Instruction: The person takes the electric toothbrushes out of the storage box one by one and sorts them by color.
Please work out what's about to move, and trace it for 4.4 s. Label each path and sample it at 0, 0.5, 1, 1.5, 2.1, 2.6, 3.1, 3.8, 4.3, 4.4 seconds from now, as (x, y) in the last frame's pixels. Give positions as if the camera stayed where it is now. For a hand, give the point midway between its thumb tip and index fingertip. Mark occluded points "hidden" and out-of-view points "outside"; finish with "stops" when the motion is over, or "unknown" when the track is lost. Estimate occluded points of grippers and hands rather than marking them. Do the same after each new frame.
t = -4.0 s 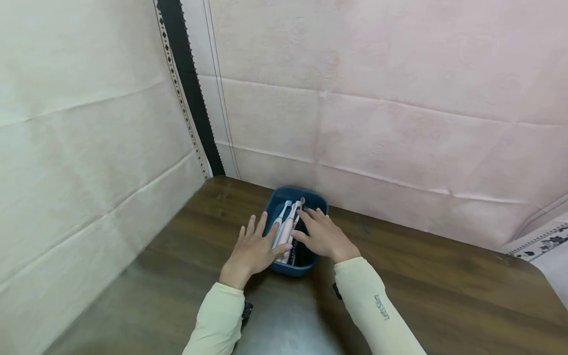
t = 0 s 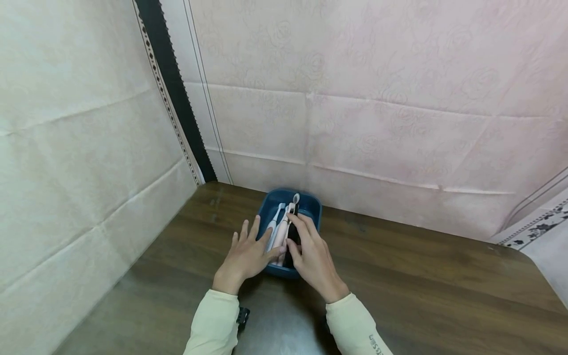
black electric toothbrush: (293, 232) (296, 224) (297, 216) (298, 211) (311, 208) (325, 207) (346, 213) (388, 213) (381, 213) (381, 212)
right hand: (285, 227) (288, 219) (289, 212) (290, 208) (303, 204) (317, 203) (339, 207) (383, 205) (376, 205) (375, 206)

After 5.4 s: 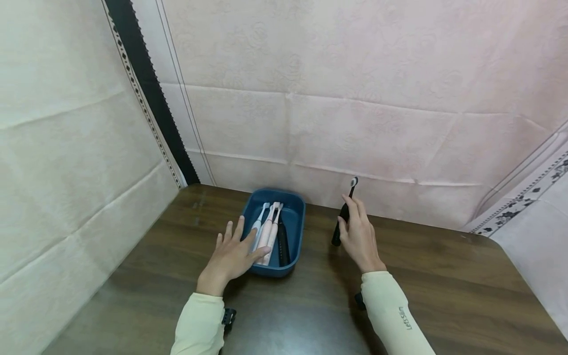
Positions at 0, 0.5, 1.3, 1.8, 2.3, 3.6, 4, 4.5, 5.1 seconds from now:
right hand: (339, 206) (336, 207) (336, 209) (335, 211) (336, 214) (340, 216) (343, 220) (346, 224) (322, 222)

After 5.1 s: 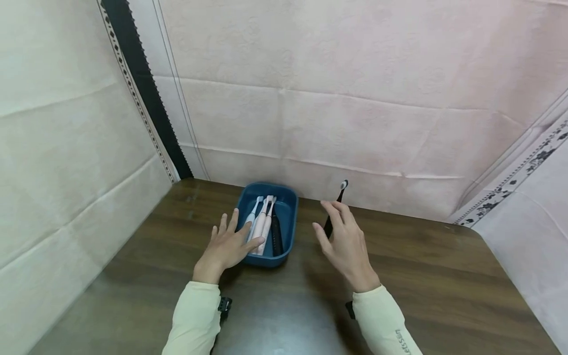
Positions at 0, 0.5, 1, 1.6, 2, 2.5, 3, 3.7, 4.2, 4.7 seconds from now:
right hand: (316, 213) (283, 208) (267, 208) (262, 206) (264, 210) (265, 217) (264, 223) (265, 222) (265, 220) (270, 206)

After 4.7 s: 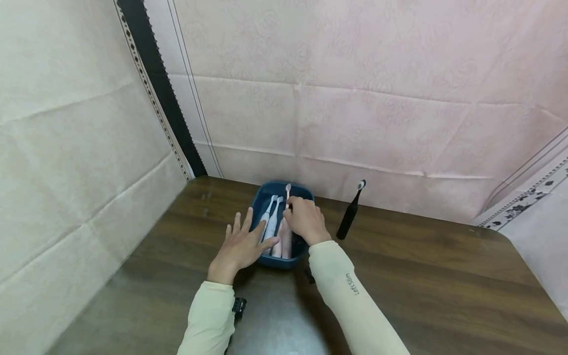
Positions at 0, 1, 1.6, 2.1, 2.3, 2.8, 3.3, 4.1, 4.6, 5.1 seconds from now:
black electric toothbrush: (295, 220) (305, 195) (321, 190) (335, 196) (337, 198) (353, 202) (376, 207) (395, 208) (382, 204) (377, 203)
right hand: (285, 206) (301, 186) (314, 187) (326, 197) (329, 199) (346, 203) (368, 208) (388, 208) (375, 204) (371, 202)

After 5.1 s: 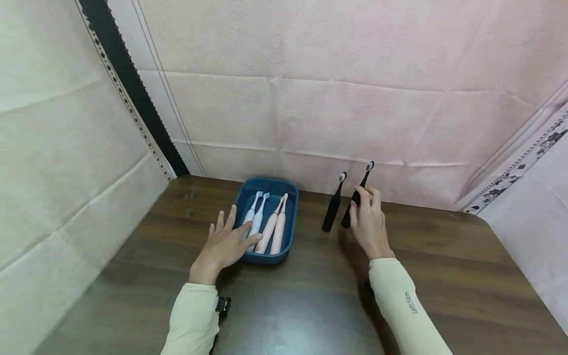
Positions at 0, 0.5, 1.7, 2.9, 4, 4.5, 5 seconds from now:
right hand: (352, 194) (350, 195) (347, 198) (349, 202) (355, 220) (330, 211) (308, 204)

